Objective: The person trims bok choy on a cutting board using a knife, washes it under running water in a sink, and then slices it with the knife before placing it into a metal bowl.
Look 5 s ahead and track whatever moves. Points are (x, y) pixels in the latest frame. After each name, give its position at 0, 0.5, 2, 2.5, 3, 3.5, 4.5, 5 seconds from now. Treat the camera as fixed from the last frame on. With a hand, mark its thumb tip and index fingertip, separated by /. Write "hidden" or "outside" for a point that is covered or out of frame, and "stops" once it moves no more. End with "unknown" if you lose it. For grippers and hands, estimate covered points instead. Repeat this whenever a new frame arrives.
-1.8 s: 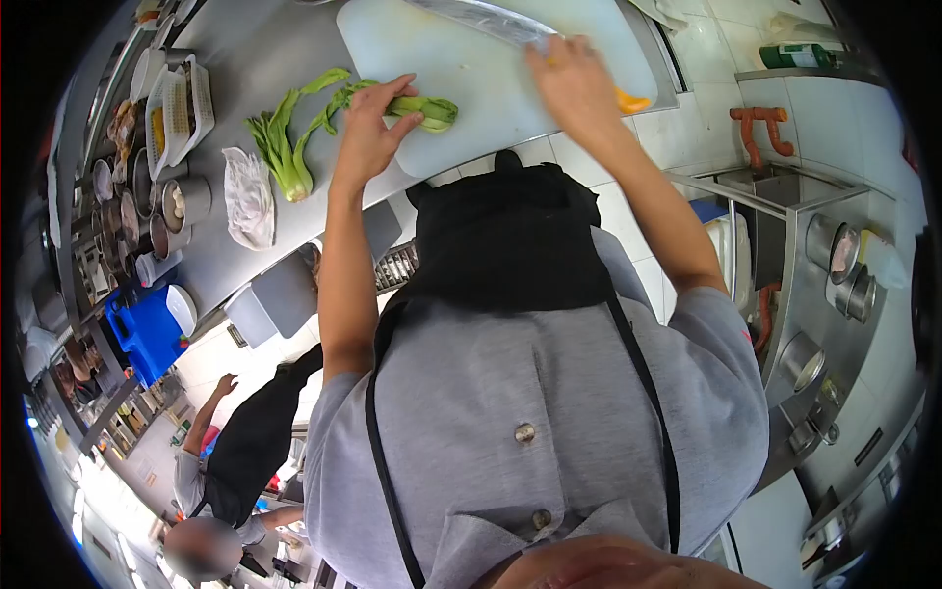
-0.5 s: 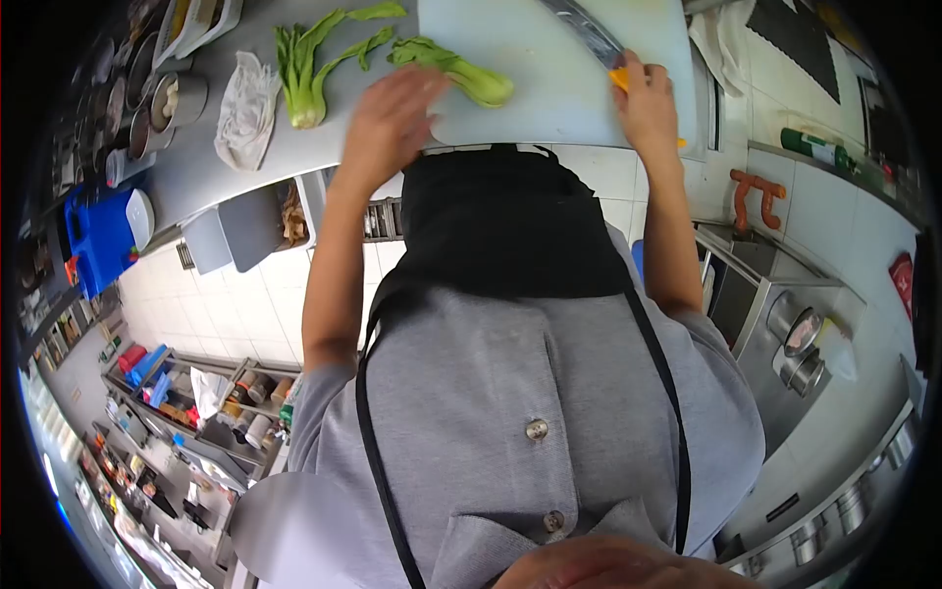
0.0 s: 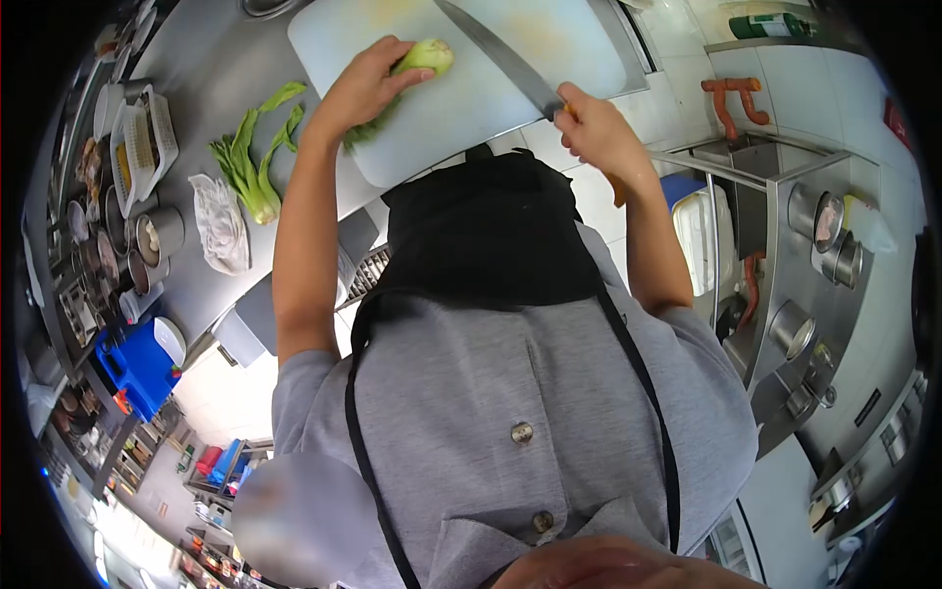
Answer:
knife with orange handle: (533, 88) (516, 99) (560, 65) (524, 34) (535, 71) (547, 108) (536, 102) (512, 98)
slim bok choy: (405, 71) (413, 94) hidden (406, 112) (411, 80) (395, 55) stops
left hand: (430, 76)/(422, 55) (446, 83)/(423, 71) (473, 51)/(463, 46) (238, 289)/(230, 286) (406, 86)/(416, 55) (436, 80)/(423, 60) (444, 82)/(427, 63) (443, 87)/(426, 69)
right hand: (556, 113)/(561, 111) (549, 149)/(555, 126) (576, 107)/(584, 93) (556, 71)/(567, 67) (574, 108)/(585, 104) (598, 147)/(610, 144) (593, 141)/(605, 132) (550, 127)/(556, 119)

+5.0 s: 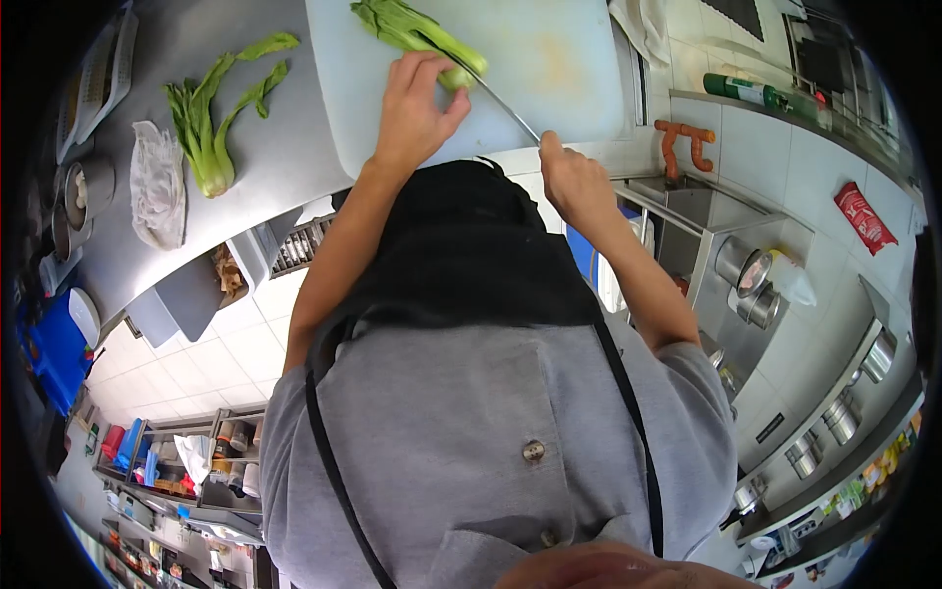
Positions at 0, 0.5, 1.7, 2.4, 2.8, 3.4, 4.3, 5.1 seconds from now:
knife with orange handle: (521, 122) (554, 121) (549, 106) (509, 140) (513, 133) (573, 121) (580, 142) (545, 114)
slim bok choy: (427, 41) (449, 39) (412, 68) (403, 75) (424, 65) (618, 74) stops
large leafy bok choy: (205, 137) (205, 137) (205, 137) (205, 137) (205, 137) (205, 137) (212, 124) (348, 49)
left hand: (462, 91)/(455, 68) (459, 100)/(460, 67) (424, 124)/(423, 99) (406, 124)/(410, 107) (411, 106)/(417, 85) (366, 53)/(389, 18) (217, 109)/(214, 86) (393, 90)/(352, 59)
right hand: (548, 160)/(556, 154) (576, 156)/(587, 156) (567, 151)/(576, 151) (539, 187)/(546, 182) (541, 182)/(550, 179) (584, 168)/(590, 167) (594, 195)/(592, 194) (565, 163)/(567, 161)

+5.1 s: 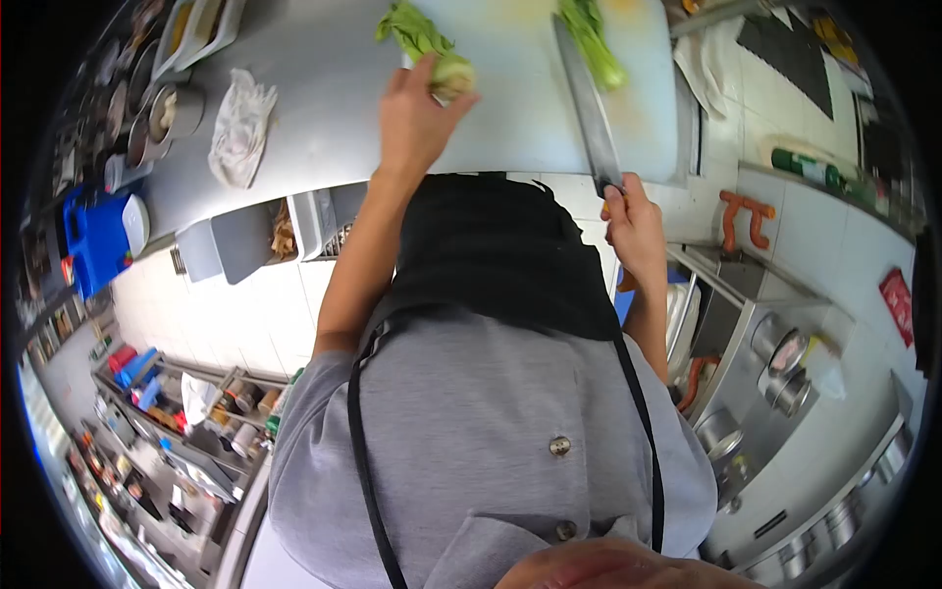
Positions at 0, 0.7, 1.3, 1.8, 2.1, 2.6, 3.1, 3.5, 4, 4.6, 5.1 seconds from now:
knife with orange handle: (598, 141) (566, 170) (559, 175) (540, 135) (549, 135) (575, 153) (598, 155) (555, 82) (544, 71) (578, 90) (627, 148)
large leafy bok choy: (433, 53) (462, 95) (468, 99) (464, 89) (451, 72) (431, 33) (444, 17) (444, 17) (444, 17) (444, 17) (468, 25)
loose bok choy stalk and root trimming: hidden hidden hidden hidden (542, 110) (542, 110) (542, 110) (475, 74) (245, 247) hidden hidden
left hand: (463, 93)/(433, 59) (496, 119)/(497, 89) (512, 102)/(510, 82) (516, 104)/(510, 69) (476, 81)/(487, 44) (466, 16)/outside (516, 52)/(522, 19) (481, 121)/(496, 104) (203, 256)/(194, 248) (236, 140)/(229, 133) (515, 40)/(523, 4)
right hand: (610, 190)/(613, 190) (583, 223)/(593, 222) (569, 239)/(579, 232) (548, 178)/(556, 169) (557, 179)/(564, 170) (585, 206)/(594, 201) (602, 205)/(610, 205) (567, 109)/(575, 106) (554, 95)/(553, 90) (584, 119)/(583, 119) (624, 187)/(624, 194)

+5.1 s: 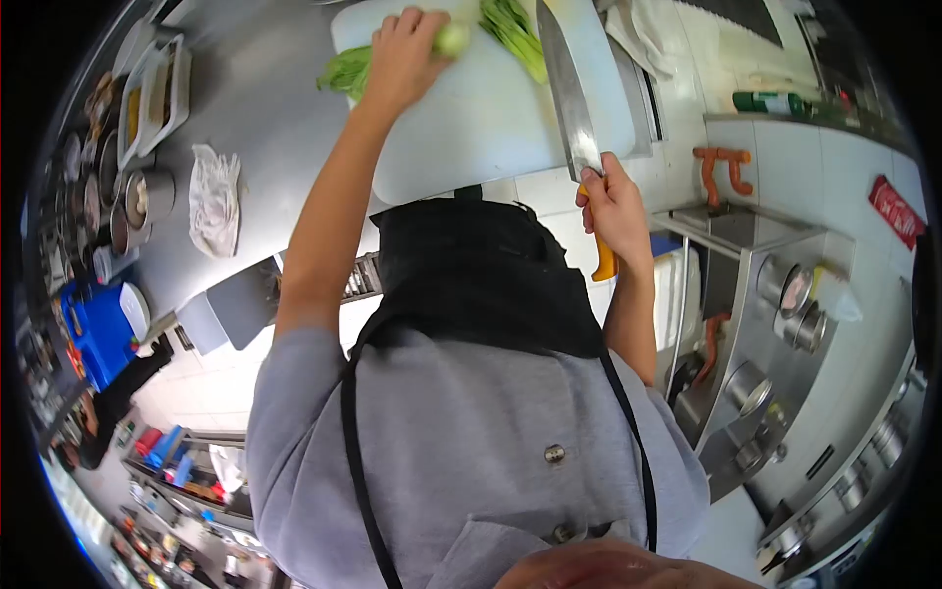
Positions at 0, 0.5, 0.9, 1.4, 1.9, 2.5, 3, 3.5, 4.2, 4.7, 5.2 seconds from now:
knife with orange handle: (578, 133) (528, 156) (534, 173) (556, 173) (551, 161) (534, 132) (545, 127) (546, 129) (658, 177) (647, 160) (617, 69)
large leafy bok choy: (400, 53) (422, 110) (420, 111) (427, 103) (426, 100) (422, 103) (423, 131) (297, 195) (479, 58) (483, 69) (473, 73)
left hand: (446, 57)/(445, 20) (463, 163)/(449, 128) (467, 160)/(452, 131) (474, 153)/(466, 127) (477, 143)/(467, 115) (464, 150)/(464, 130) (434, 188)/(438, 170) (307, 202)/(302, 164) (479, 76)/(535, 42) (476, 91)/(517, 67) (459, 97)/(476, 80)
right hand: (585, 172)/(587, 179) (561, 201)/(573, 202) (585, 217)/(594, 209) (615, 220)/(619, 211) (611, 203)/(615, 199) (574, 155)/(583, 148) (576, 156)/(588, 154) (573, 156)/(583, 155) (658, 220)/(661, 237) (640, 197)/(643, 210) (598, 87)/(615, 64)

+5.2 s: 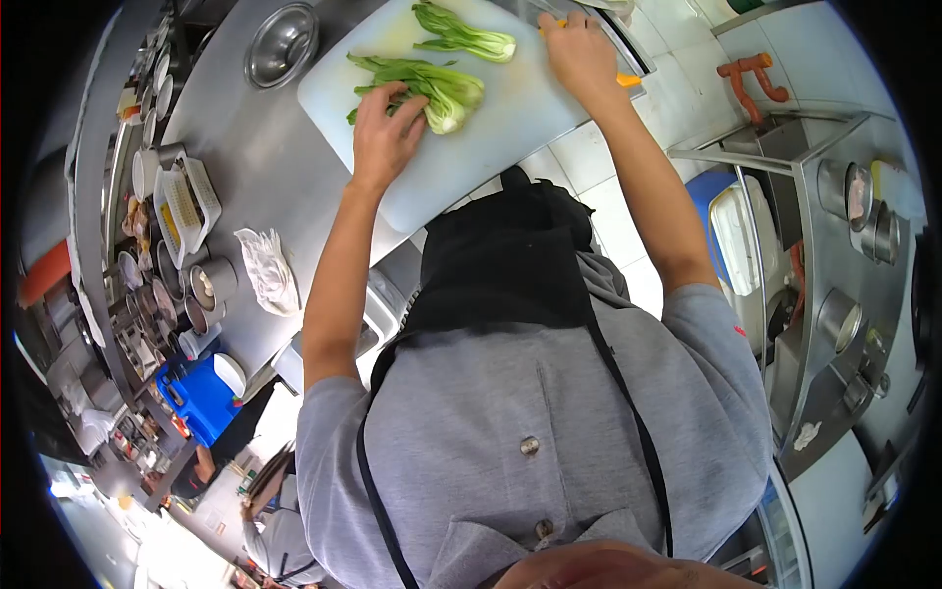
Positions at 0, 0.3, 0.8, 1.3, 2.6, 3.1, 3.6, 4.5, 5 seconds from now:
slim bok choy: (468, 35) (468, 35) (452, 73) (578, 135) (778, 431) (817, 435) (853, 380) (842, 374) (843, 380)
large leafy bok choy: (422, 93) (418, 95) (428, 104) (541, 144) (776, 364) (835, 404) (829, 396) (855, 375) (851, 374)
left hand: (420, 120)/(423, 100) (419, 123)/(420, 108) (418, 89)/(436, 44) (536, 178)/(511, 126) (796, 356)/(793, 353) (838, 406)/(841, 396) (842, 394)/(840, 383) (855, 377)/(862, 368) (854, 377)/(856, 369)
right hand: (550, 48)/(555, 17) (520, 48)/(516, 29) (489, 80)/(461, 57) (526, 137)/(576, 97) (795, 429)/(796, 425) (829, 434)/(827, 431) (861, 373)/(863, 373) (854, 375)/(855, 369) (854, 380)/(854, 374)

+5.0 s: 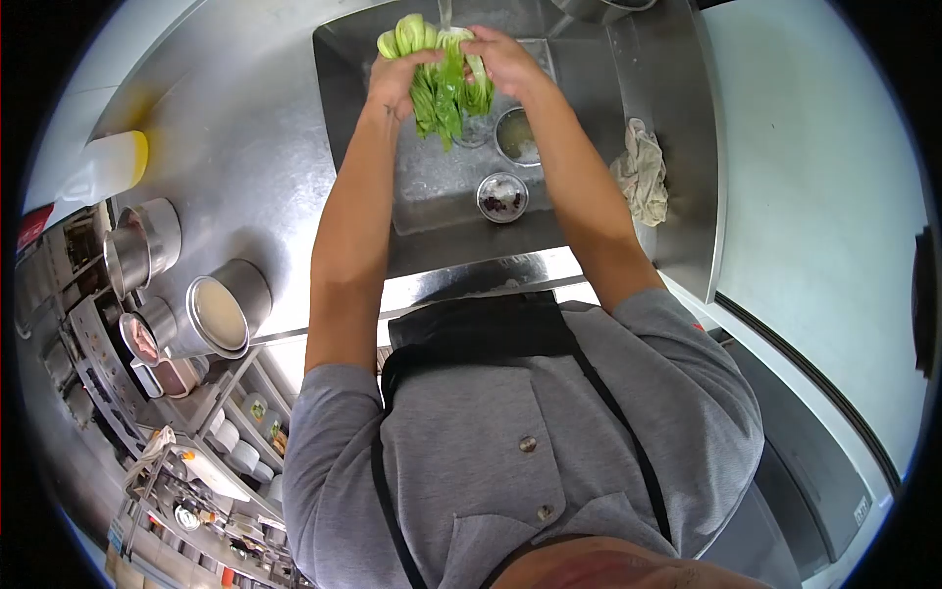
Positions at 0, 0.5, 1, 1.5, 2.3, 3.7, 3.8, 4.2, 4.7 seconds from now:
slim bok choy: (471, 74) (469, 77) (461, 77) (469, 72) (467, 78) (487, 74) (485, 75) (492, 72) (497, 59)
large leafy bok choy: (421, 74) (426, 60) (420, 57) (415, 67) (412, 64) (418, 63) (415, 63) (415, 60) (372, 78)
left hand: (438, 53)/(429, 39) (448, 45)/(420, 24) (446, 47)/(422, 24) (421, 43)/(426, 35) (431, 42)/(409, 31) (432, 36)/(435, 34) (429, 33)/(431, 30) (441, 37)/(434, 26) (400, 50)/(398, 44)
right hand: (456, 43)/(449, 38) (457, 37)/(457, 28) (444, 35)/(445, 29) (454, 28)/(445, 27) (449, 33)/(437, 21) (453, 31)/(452, 24) (453, 30)/(454, 24) (459, 28)/(458, 21) (478, 10)/(472, 2)

